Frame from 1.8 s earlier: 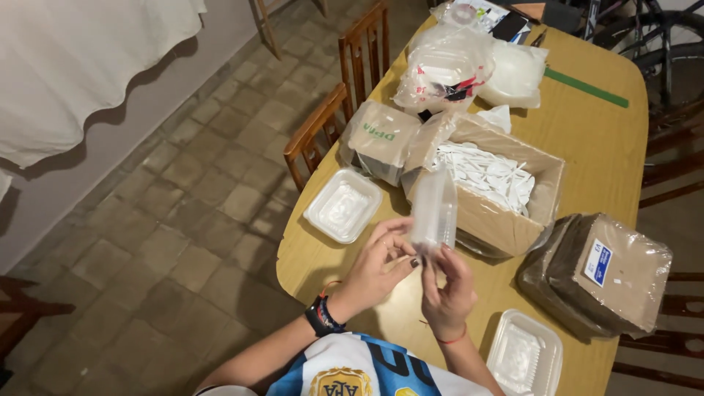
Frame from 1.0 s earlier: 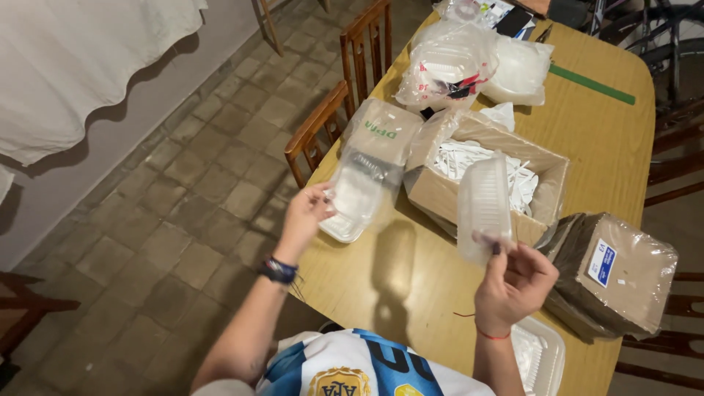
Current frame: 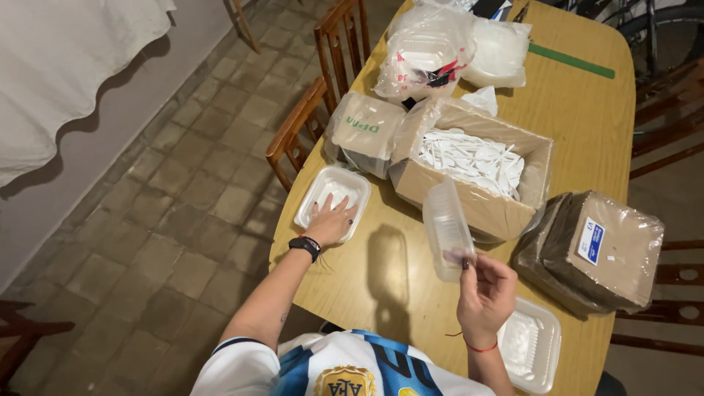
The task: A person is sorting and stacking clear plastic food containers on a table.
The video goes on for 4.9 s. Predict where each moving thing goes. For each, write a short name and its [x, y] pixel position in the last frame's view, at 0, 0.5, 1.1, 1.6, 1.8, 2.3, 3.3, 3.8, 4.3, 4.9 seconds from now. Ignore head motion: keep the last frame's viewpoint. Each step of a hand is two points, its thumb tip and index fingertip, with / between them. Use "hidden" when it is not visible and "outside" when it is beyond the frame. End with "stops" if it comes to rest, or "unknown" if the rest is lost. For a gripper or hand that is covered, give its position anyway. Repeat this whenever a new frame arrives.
clear plastic food container: hidden hidden [419, 171] [417, 171] [410, 169] [395, 163] [390, 168] [338, 188] [332, 201] [332, 206]
clear plastic food container: [448, 229] [431, 186] [427, 172] [435, 175] [427, 172] [403, 165] [417, 172] [487, 208] [468, 220] [426, 194]
left hand: [346, 224]/[356, 207] [409, 218]/[404, 212] [415, 225]/[413, 220] [401, 226]/[403, 220] [397, 225]/[402, 221] [398, 227]/[395, 221] [379, 221]/[374, 220] [291, 198]/[296, 203] [296, 213]/[299, 221] [359, 209]/[361, 194]
right hand: [469, 267]/[481, 260] [440, 234]/[455, 221] [417, 234]/[425, 210] [409, 234]/[418, 215] [401, 240]/[411, 218] [404, 222]/[411, 206] [434, 216]/[434, 205] [512, 229]/[526, 213] [490, 240]/[501, 223] [409, 247]/[411, 237]

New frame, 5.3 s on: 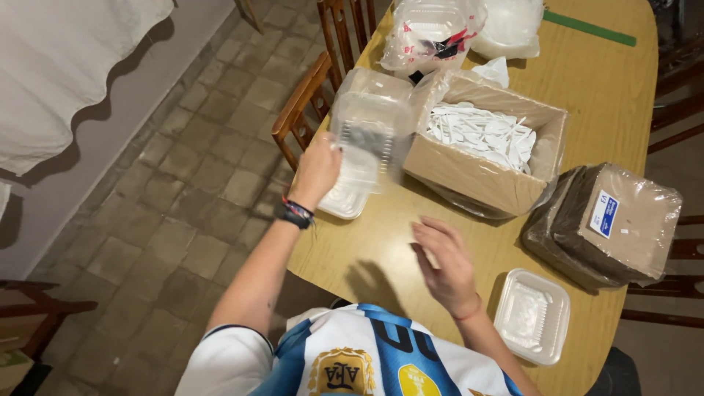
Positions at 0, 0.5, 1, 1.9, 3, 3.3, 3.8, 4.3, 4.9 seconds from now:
clear plastic food container: [368, 137] [347, 176] [347, 181] [351, 186] stops
stack of clear plastic containers: [531, 316] [531, 316] [533, 308] [438, 212] [425, 177] [425, 176] [421, 174] [416, 171] [414, 169]
left hand: [339, 148]/[335, 138] [319, 167]/[320, 149] [317, 180]/[316, 153] [423, 226]/[415, 172] [420, 197]/[395, 140] [424, 202]/[386, 134] [421, 196]/[381, 131] [418, 194]/[370, 128] [417, 197]/[369, 130]
right hand: [409, 246]/[413, 236] [550, 317]/[579, 313] [544, 323]/[564, 320] [444, 222]/[464, 198] [449, 255]/[444, 240] [447, 248]/[440, 239] [448, 239]/[438, 232] [445, 241]/[441, 226] [474, 222]/[468, 217]

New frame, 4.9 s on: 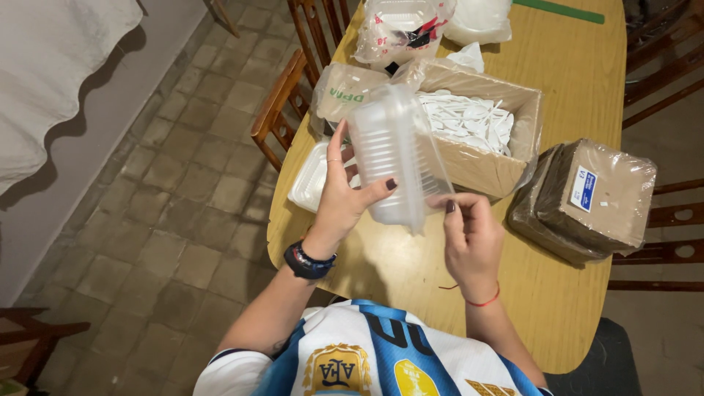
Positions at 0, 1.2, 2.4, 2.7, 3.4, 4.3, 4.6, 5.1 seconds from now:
stack of clear plastic containers: [386, 157] [220, 170] [293, 144] [294, 144] [296, 147] [300, 153] stops
clear plastic food container: [424, 154] [329, 167] [328, 169] [328, 169] hidden hidden hidden hidden
left hand: [392, 185]/[341, 122] [190, 187]/[217, 164] [291, 163]/[272, 120] [294, 164]/[270, 120] [303, 180]/[249, 119] [340, 199]/[243, 128] [330, 197]/[255, 129] [323, 187]/[252, 128]
right hand: [451, 205]/[445, 201] [319, 205]/[317, 198] [333, 225]/[341, 196] [341, 220]/[347, 198] [352, 212]/[344, 205] [340, 212]/[342, 182] [341, 215]/[339, 183] [327, 215]/[323, 182]

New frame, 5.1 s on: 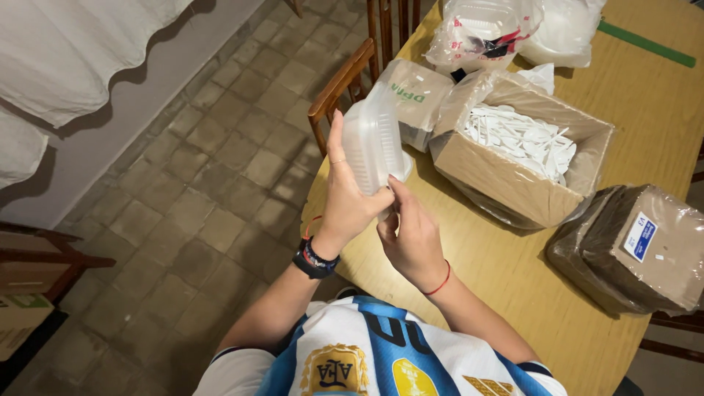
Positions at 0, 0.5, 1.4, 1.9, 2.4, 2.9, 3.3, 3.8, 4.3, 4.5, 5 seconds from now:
stack of clear plastic containers: [371, 148] [372, 160] [349, 159] [269, 143] [286, 144] [355, 141] [360, 136] [355, 126] stops
clear plastic food container: [385, 148] [382, 165] [359, 152] [377, 153] [375, 165] [390, 160] stops
left hand: [388, 185]/[335, 113] [349, 168]/[323, 120] [315, 154]/[297, 117] [233, 149]/[199, 118] [250, 148]/[220, 115] [322, 135]/[300, 97] [354, 159]/[346, 127] [368, 178]/[330, 101] [370, 183]/[325, 102] [375, 182]/[315, 103] [385, 189]/[316, 110]
right hand: [385, 214]/[391, 180] [368, 226]/[368, 184] [377, 210]/[374, 197] [366, 186]/[364, 182] [353, 204]/[361, 197] [341, 210]/[348, 183] [387, 194]/[385, 182] [382, 233]/[385, 197] [394, 213]/[391, 191] [396, 205]/[399, 178] [388, 205]/[403, 176]

